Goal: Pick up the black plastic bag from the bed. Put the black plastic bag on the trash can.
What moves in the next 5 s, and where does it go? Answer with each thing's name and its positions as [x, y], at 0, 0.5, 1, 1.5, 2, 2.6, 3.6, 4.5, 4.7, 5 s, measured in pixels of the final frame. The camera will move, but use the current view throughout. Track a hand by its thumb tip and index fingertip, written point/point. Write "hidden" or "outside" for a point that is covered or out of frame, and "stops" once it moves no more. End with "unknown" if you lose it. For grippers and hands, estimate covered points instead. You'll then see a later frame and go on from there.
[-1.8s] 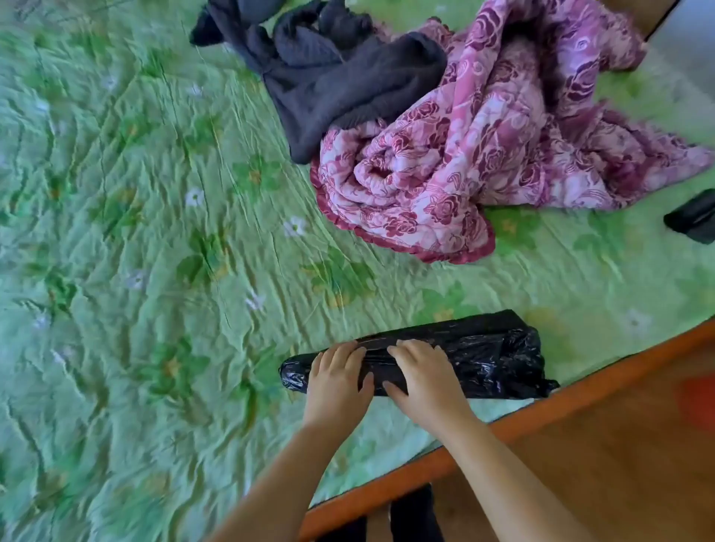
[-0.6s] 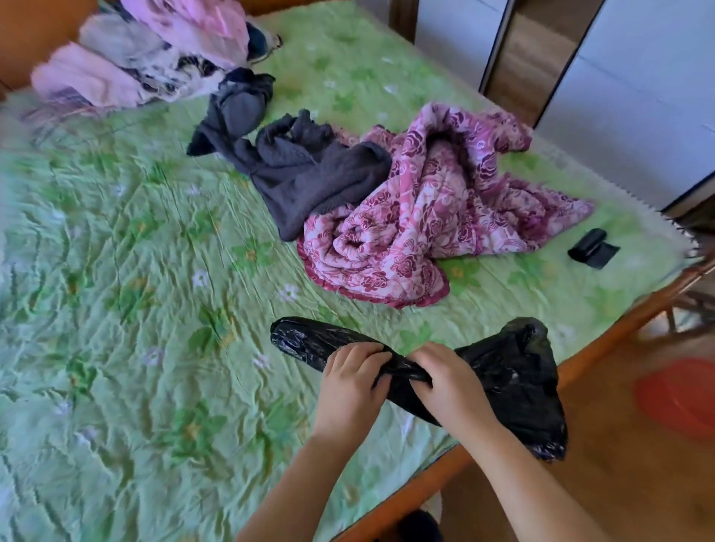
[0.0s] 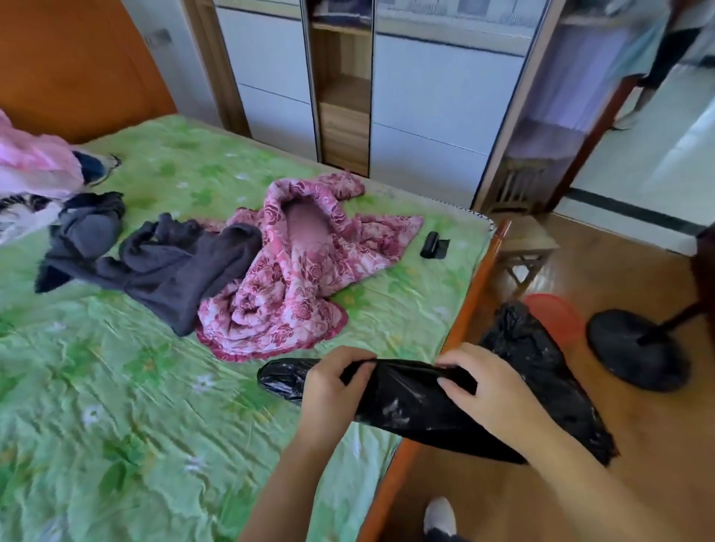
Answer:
black plastic bag: [436, 402] [595, 405] [707, 354] [631, 268] [652, 208] outside outside outside [714, 224] [659, 238]
left hand: [368, 364]/[379, 359] [545, 356]/[546, 339] [628, 311]/[646, 312] [598, 233]/[614, 228] [628, 198]/[637, 194] outside outside outside [709, 209]/outside [672, 229]/[676, 224]
right hand: [435, 376]/[429, 363] [573, 360]/[573, 361] outside [667, 273]/[670, 268] [680, 211]/[682, 207] outside outside [714, 217]/outside [704, 219]/outside [669, 232]/[677, 234]

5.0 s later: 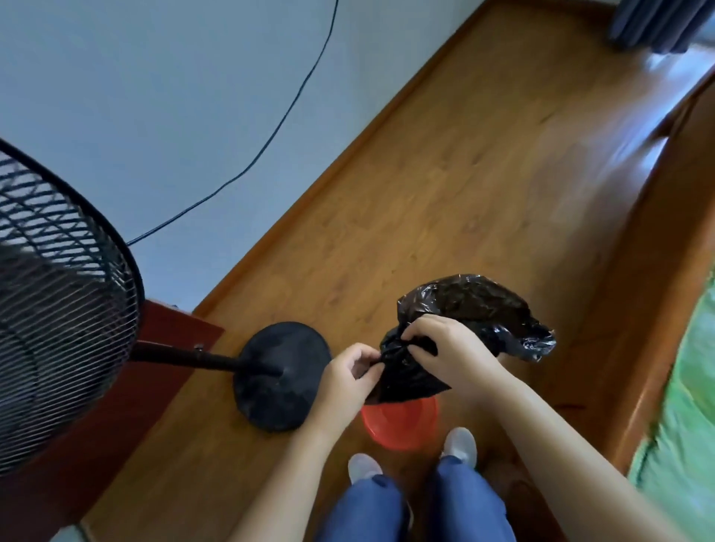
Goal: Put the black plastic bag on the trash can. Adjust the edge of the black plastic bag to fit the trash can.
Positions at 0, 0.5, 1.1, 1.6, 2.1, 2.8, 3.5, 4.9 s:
black plastic bag: [458, 318] [431, 386] [420, 403] [403, 419] [398, 416] [408, 402] [401, 404] [367, 371]
left hand: [381, 364]/[384, 363] [383, 378]/[387, 377] [368, 382]/[370, 383] [347, 396]/[349, 400] [349, 394]/[350, 398] [357, 406]/[360, 406] [365, 401]/[361, 390] [333, 384]/[325, 379]
right hand: [410, 346]/[403, 335] [425, 389]/[426, 353] [398, 394]/[398, 363] [379, 415]/[375, 382] [380, 405]/[371, 377] [407, 386]/[403, 371] [390, 432]/[390, 389] [372, 372]/[372, 339]

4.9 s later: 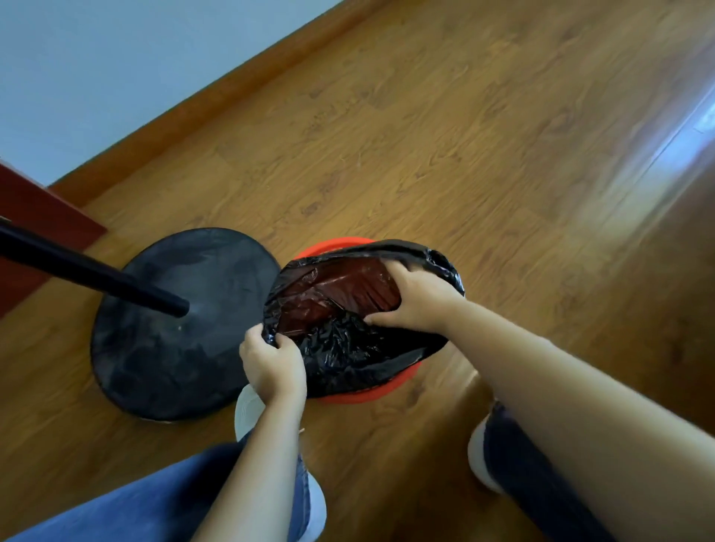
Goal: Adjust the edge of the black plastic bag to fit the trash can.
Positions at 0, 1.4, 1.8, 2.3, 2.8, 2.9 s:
black plastic bag: [355, 318] [410, 255] [409, 247] [402, 235] [407, 243] [409, 242]
left hand: [272, 335]/[258, 325] [394, 313]/[379, 287] [366, 285]/[364, 285] [376, 279]/[362, 262] [368, 279]/[370, 274] [351, 268]/[362, 275]
right hand: [366, 319]/[377, 248] [424, 334]/[408, 252] [417, 287]/[417, 266] [407, 286]/[397, 233] [414, 288]/[403, 261] [419, 280]/[411, 273]

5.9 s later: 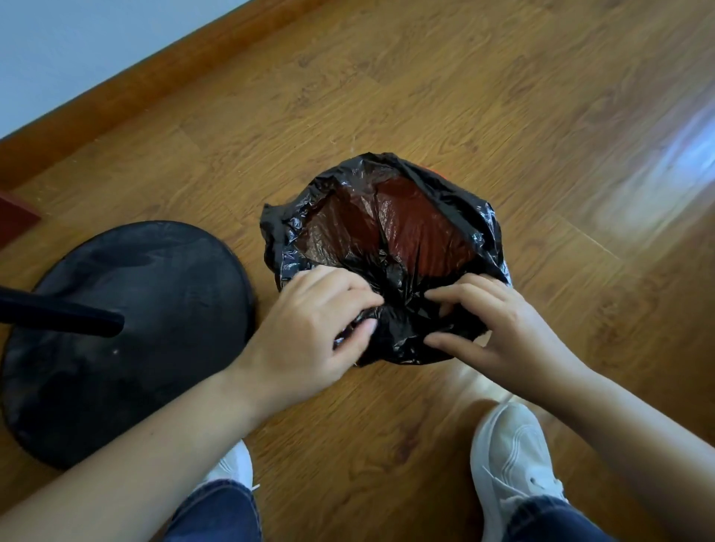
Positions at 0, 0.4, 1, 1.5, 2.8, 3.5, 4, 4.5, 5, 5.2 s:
black plastic bag: [385, 257] [384, 259] [366, 257] [367, 227] [380, 232] [380, 237] [394, 236] [441, 289] [433, 294] [439, 292]
red plastic trash can: [391, 263] [394, 260] [388, 255] [393, 244] [396, 244] [397, 246] [401, 249] [443, 284] [440, 294] [440, 294]
left hand: [371, 311]/[376, 295] [408, 362]/[404, 328] [351, 348]/[358, 336] [402, 331]/[405, 299] [401, 335]/[399, 321] [375, 335]/[374, 324] [334, 290]/[291, 240] [345, 296]/[332, 233] [362, 297]/[359, 233] [355, 289]/[344, 225]
right hand: [418, 340]/[424, 298] [454, 311]/[441, 290] [447, 337]/[446, 297] [409, 328]/[418, 306] [436, 335]/[442, 336] [441, 329]/[440, 317] [403, 355]/[414, 335] [387, 364]/[375, 307] [383, 349]/[383, 308] [392, 351]/[389, 313]

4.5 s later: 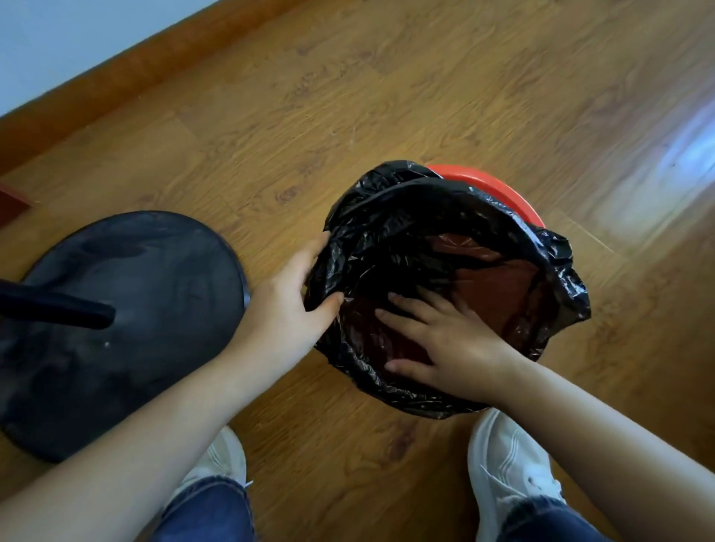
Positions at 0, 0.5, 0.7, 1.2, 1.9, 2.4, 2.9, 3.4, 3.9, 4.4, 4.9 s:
black plastic bag: [441, 285] [433, 290] [440, 288] [428, 290] [411, 240] [473, 255] [460, 269] [447, 278] [444, 272] [461, 286] [474, 276]
red plastic trash can: [447, 279] [438, 294] stops
left hand: [343, 291]/[330, 225] [361, 292]/[359, 225] [353, 283]/[343, 217] [333, 262]/[330, 200] [303, 254]/[291, 213] [392, 325]/[378, 304] [331, 256]/[335, 245] [307, 274]/[300, 289] [304, 255]/[292, 244] [322, 249]/[335, 263] [382, 273]/[390, 279]
right hand: [384, 361]/[373, 303] [381, 345]/[381, 304] [391, 347]/[388, 309] [433, 341]/[436, 281] [413, 298]/[411, 251] [395, 323]/[382, 258] [395, 350]/[370, 289] [398, 332]/[379, 320] [402, 306]/[386, 265] [388, 399]/[354, 305] [430, 386]/[409, 276]

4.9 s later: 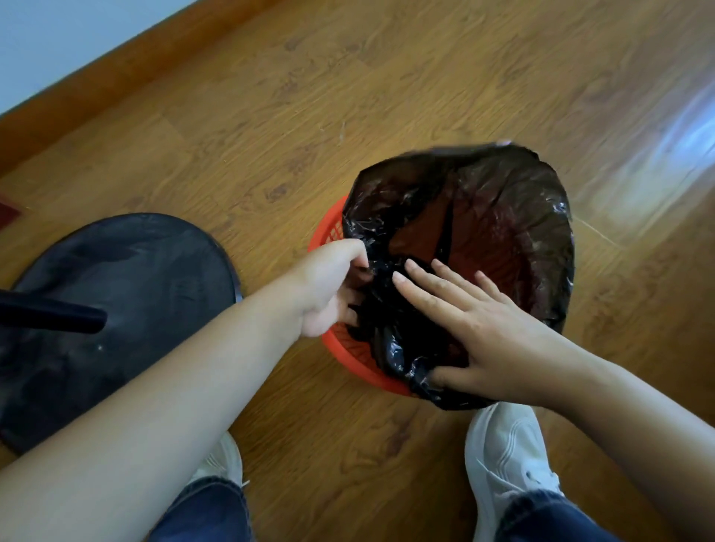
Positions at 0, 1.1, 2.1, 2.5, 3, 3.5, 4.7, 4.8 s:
black plastic bag: [460, 268] [449, 276] [432, 376] [409, 374] [391, 347] [395, 375] [386, 402] [381, 403]
red plastic trash can: [425, 285] [425, 285] [425, 285] [425, 285] [425, 285] [379, 390] [376, 421] [374, 421]
left hand: [369, 268]/[376, 274] [321, 301]/[331, 303] [322, 285]/[330, 271] [300, 269]/[323, 237] [286, 271]/[303, 241] [307, 290]/[311, 280] [340, 281]/[346, 260] [326, 277]/[335, 263]
right hand: [418, 382]/[393, 271] [361, 404]/[341, 287] [359, 393]/[352, 307] [368, 362]/[351, 317] [392, 288]/[386, 229] [412, 286]/[387, 231] [404, 297]/[384, 245] [413, 294]/[395, 238]

